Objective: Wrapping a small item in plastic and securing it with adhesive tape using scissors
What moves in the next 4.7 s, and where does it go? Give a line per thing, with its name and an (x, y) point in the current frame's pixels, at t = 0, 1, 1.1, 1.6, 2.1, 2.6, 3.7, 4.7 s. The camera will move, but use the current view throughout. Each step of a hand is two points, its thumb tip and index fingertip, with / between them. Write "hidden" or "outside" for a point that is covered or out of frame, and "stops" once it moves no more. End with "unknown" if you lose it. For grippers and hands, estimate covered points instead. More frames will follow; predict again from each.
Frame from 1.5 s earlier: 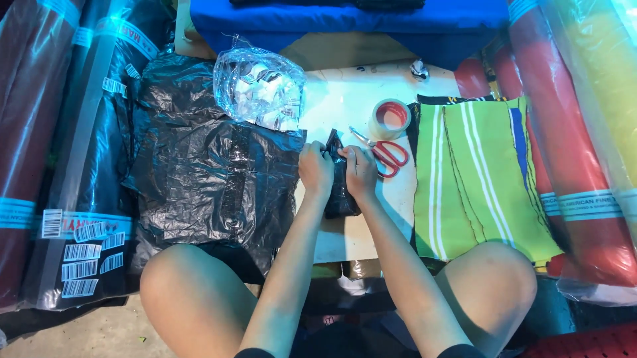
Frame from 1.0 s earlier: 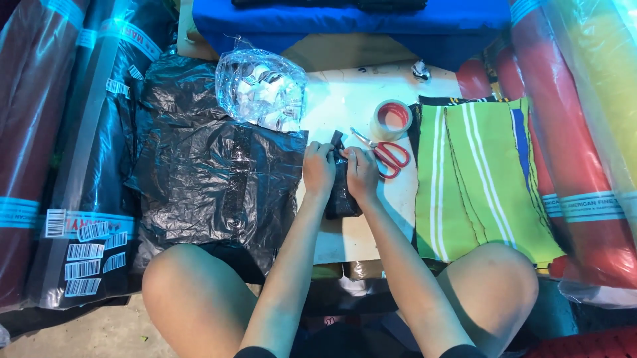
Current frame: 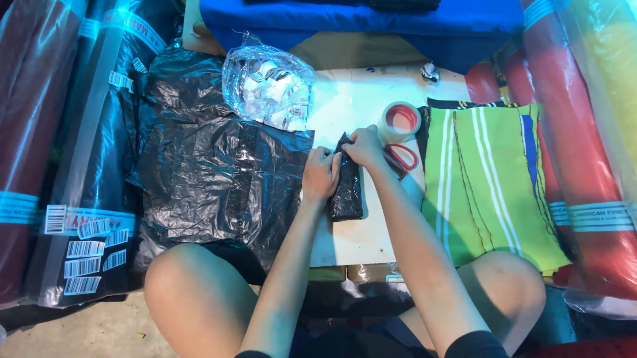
small black plastic-wrapped package: (346, 185) (340, 190) (339, 190) (338, 189) (344, 179) (348, 185) (353, 174) (362, 171)
left hand: (341, 154)/(337, 164) (329, 168)/(329, 160) (329, 168)/(329, 160) (327, 163)/(318, 156) (339, 167)/(335, 151) (344, 174)/(340, 154) (348, 165)/(329, 146) (353, 164)/(356, 162)
right hand: (345, 146)/(350, 141) (349, 174)/(342, 171) (346, 176)/(339, 173) (348, 175)/(340, 163) (345, 169)/(344, 159) (354, 162)/(350, 157) (358, 163)/(355, 151) (374, 145)/(372, 144)

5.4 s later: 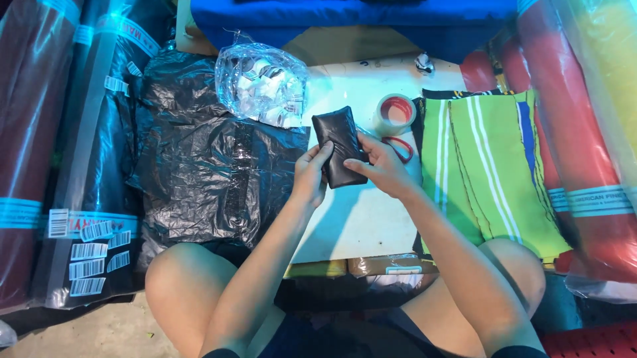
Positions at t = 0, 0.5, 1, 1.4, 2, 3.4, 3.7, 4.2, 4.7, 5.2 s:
small black plastic-wrapped package: (339, 147) (329, 139) (316, 135) (320, 141) (330, 140) (358, 145) (351, 150) (341, 170) (351, 170) (337, 169)
left hand: (331, 144)/(333, 146) (318, 135)/(321, 136) (304, 133)/(308, 136) (309, 137)/(314, 139) (321, 138)/(323, 140) (339, 144)/(343, 154) (337, 150)/(330, 143) (334, 162)/(326, 131) (336, 162)/(336, 150) (337, 168)/(328, 168)
right hand: (338, 164)/(346, 134) (346, 179)/(344, 132) (363, 146)/(355, 141) (352, 156)/(348, 155) (362, 143)/(358, 132) (353, 154)/(361, 136) (354, 158)/(341, 154) (343, 169)/(345, 144) (344, 164)/(355, 153) (340, 183)/(337, 165)

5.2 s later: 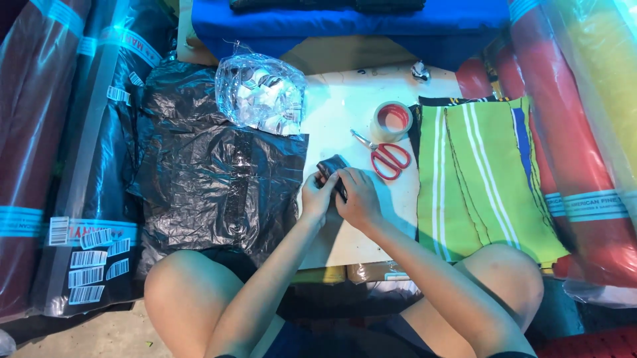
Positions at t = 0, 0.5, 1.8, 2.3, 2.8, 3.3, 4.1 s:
small black plastic-wrapped package: (335, 175) (343, 181) (332, 163) (341, 167) (356, 156) (352, 172) (352, 172)
clear tape roll with red core: (391, 121) (391, 121) (391, 121) (391, 121) (396, 115) (393, 100) (349, 146)
left hand: (336, 174)/(327, 174) (334, 172)/(327, 165) (340, 177)/(332, 162) (339, 190)/(338, 157) (368, 184)/(356, 141) (356, 161)/(347, 138) (348, 171)/(335, 130)
right hand: (338, 188)/(335, 171) (347, 172)/(353, 163) (332, 173)/(332, 150) (347, 180)/(341, 144) (390, 144)/(389, 129) (390, 129)/(393, 121) (366, 158)/(356, 148)

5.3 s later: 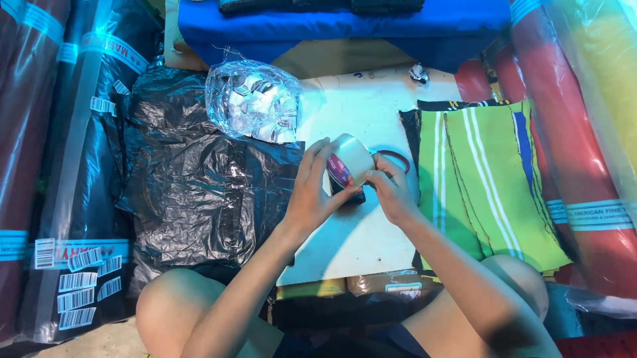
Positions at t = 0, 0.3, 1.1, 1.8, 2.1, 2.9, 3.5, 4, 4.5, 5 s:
left hand: (358, 186)/(336, 141) (359, 188)/(337, 143) (361, 190)/(335, 147) (354, 179)/(323, 150) (343, 171)/(330, 153) (332, 174)/(332, 167) (332, 177)/(332, 176) (331, 172)/(333, 171) (334, 170)/(331, 162) (330, 175)/(328, 166)
right hand: (371, 170)/(362, 172) (371, 169)/(362, 173) (369, 167)/(364, 177) (358, 164)/(363, 145) (352, 166)/(366, 142) (345, 175)/(372, 140) (342, 181)/(367, 144) (348, 175)/(373, 142) (350, 172)/(377, 139) (342, 179)/(376, 144)

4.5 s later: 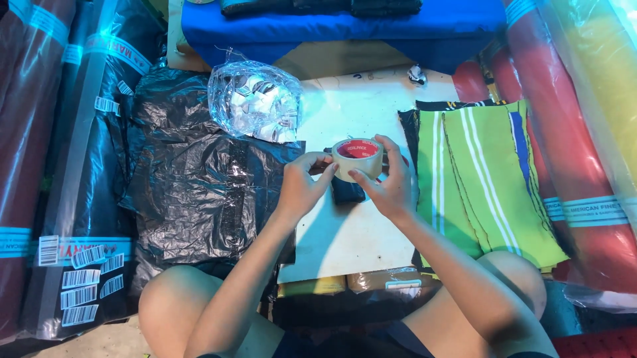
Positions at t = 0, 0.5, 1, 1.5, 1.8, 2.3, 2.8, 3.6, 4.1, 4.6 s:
left hand: (336, 166)/(332, 159) (332, 171)/(330, 163) (326, 167)/(326, 163) (333, 165)/(329, 156) (336, 164)/(336, 159) (331, 168)/(333, 172) (327, 166)/(332, 165) (334, 165)/(322, 158) (334, 171)/(331, 169) (327, 160)/(320, 165)
right hand: (351, 169)/(378, 136) (344, 176)/(377, 142) (344, 173)/(375, 144) (348, 167)/(380, 140) (349, 168)/(381, 140) (347, 175)/(373, 148) (367, 163)/(376, 154) (359, 166)/(371, 151) (368, 166)/(374, 149) (391, 140)/(363, 145)

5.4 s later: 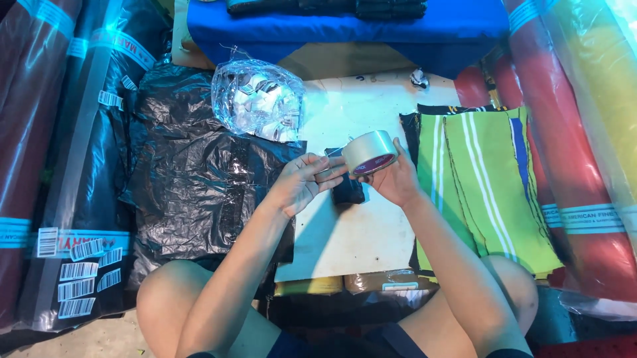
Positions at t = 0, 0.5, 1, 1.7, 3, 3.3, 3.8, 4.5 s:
clear tape roll with red core: (369, 153) (352, 145) (336, 135) (324, 127) (336, 134) (340, 135) (333, 139) (329, 141)
red-handled scissors: (406, 162) (406, 162) (378, 159) (370, 161) (345, 167) (348, 166) (341, 170) (339, 171)
left hand: (325, 159)/(321, 163) (317, 151)/(312, 153) (306, 142)/(299, 146) (293, 139)/(288, 142) (308, 146)/(300, 148) (312, 145)/(304, 150) (305, 147)/(299, 149) (304, 145)/(298, 149)
right hand: (400, 137)/(363, 140) (388, 137)/(383, 140) (382, 166)/(385, 147) (390, 152)/(362, 158) (355, 159)/(337, 166) (357, 155)/(337, 163) (348, 160)/(329, 168) (341, 160)/(329, 175)

